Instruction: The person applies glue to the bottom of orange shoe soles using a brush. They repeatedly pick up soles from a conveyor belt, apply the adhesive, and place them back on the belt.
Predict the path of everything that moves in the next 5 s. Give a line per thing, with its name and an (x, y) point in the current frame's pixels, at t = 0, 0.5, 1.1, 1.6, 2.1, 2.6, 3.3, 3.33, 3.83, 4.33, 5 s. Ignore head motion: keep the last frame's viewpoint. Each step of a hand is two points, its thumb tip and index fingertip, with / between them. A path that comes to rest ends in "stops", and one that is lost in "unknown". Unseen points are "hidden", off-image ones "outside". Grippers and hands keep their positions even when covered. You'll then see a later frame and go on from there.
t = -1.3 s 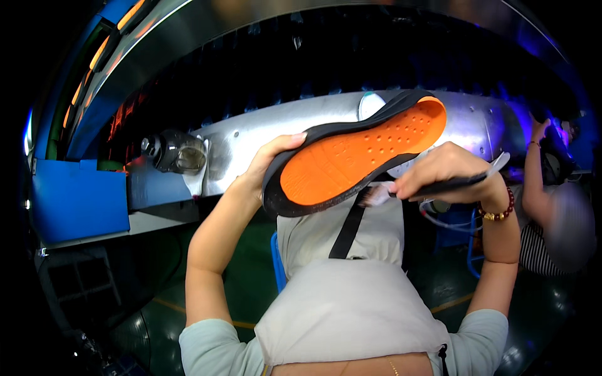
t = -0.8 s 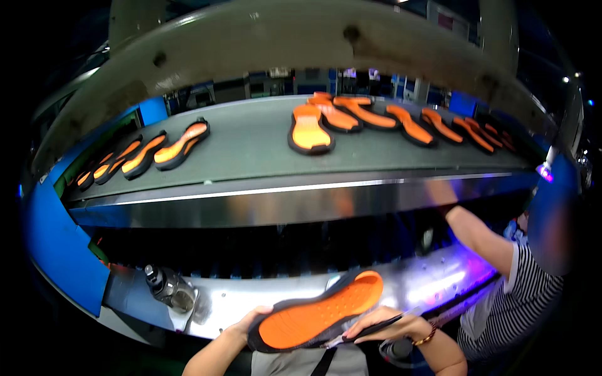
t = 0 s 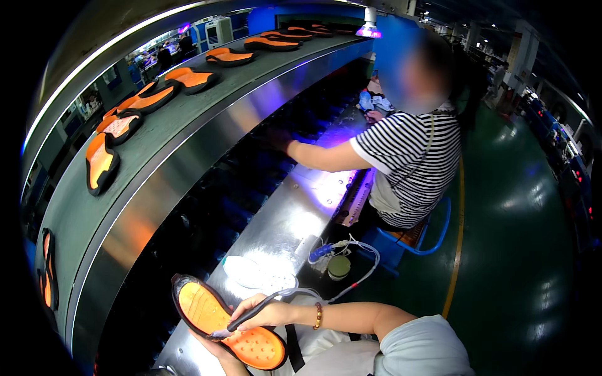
orange shoe sole with black rim: (229, 326) (236, 321) (242, 317) (215, 329) (225, 324) (193, 335) (182, 329) (181, 328) (201, 309) (244, 338) (237, 351)
black-handled glue brush: (249, 314) (249, 310) (237, 282) (277, 334) (231, 312) (264, 325) (258, 315) (257, 316) (267, 338) (266, 330) (291, 305)
left hand: (187, 331)/(194, 308) (192, 325)/(201, 303) (200, 326)/(224, 295) (184, 345)/(196, 314) (188, 344)/(195, 312) (163, 361)/(159, 312) (151, 360)/(152, 313) (160, 364)/(158, 318) (183, 340)/(196, 321) (214, 332)/(238, 330) (200, 359)/(221, 356)
right hand: (240, 329)/(232, 323) (244, 320)/(237, 315) (235, 287)/(228, 280) (270, 345)/(261, 345) (231, 326)/(223, 324) (261, 340)/(249, 340) (267, 317)/(255, 315) (264, 319)/(252, 316) (273, 346)/(263, 347) (272, 339)/(269, 341) (300, 315)/(288, 319)

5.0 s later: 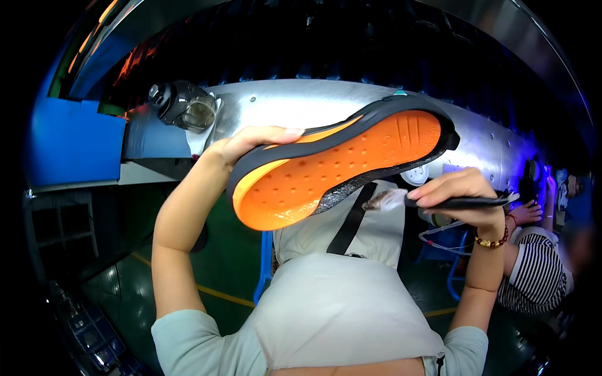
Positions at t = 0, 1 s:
orange shoe sole with black rim: (340, 164) (363, 140)
black-handled glue brush: (442, 201) (423, 144)
left hand: (295, 126)/(312, 147) (322, 137)/(351, 138)
right hand: (430, 215)/(425, 206) (410, 140)/(411, 131)

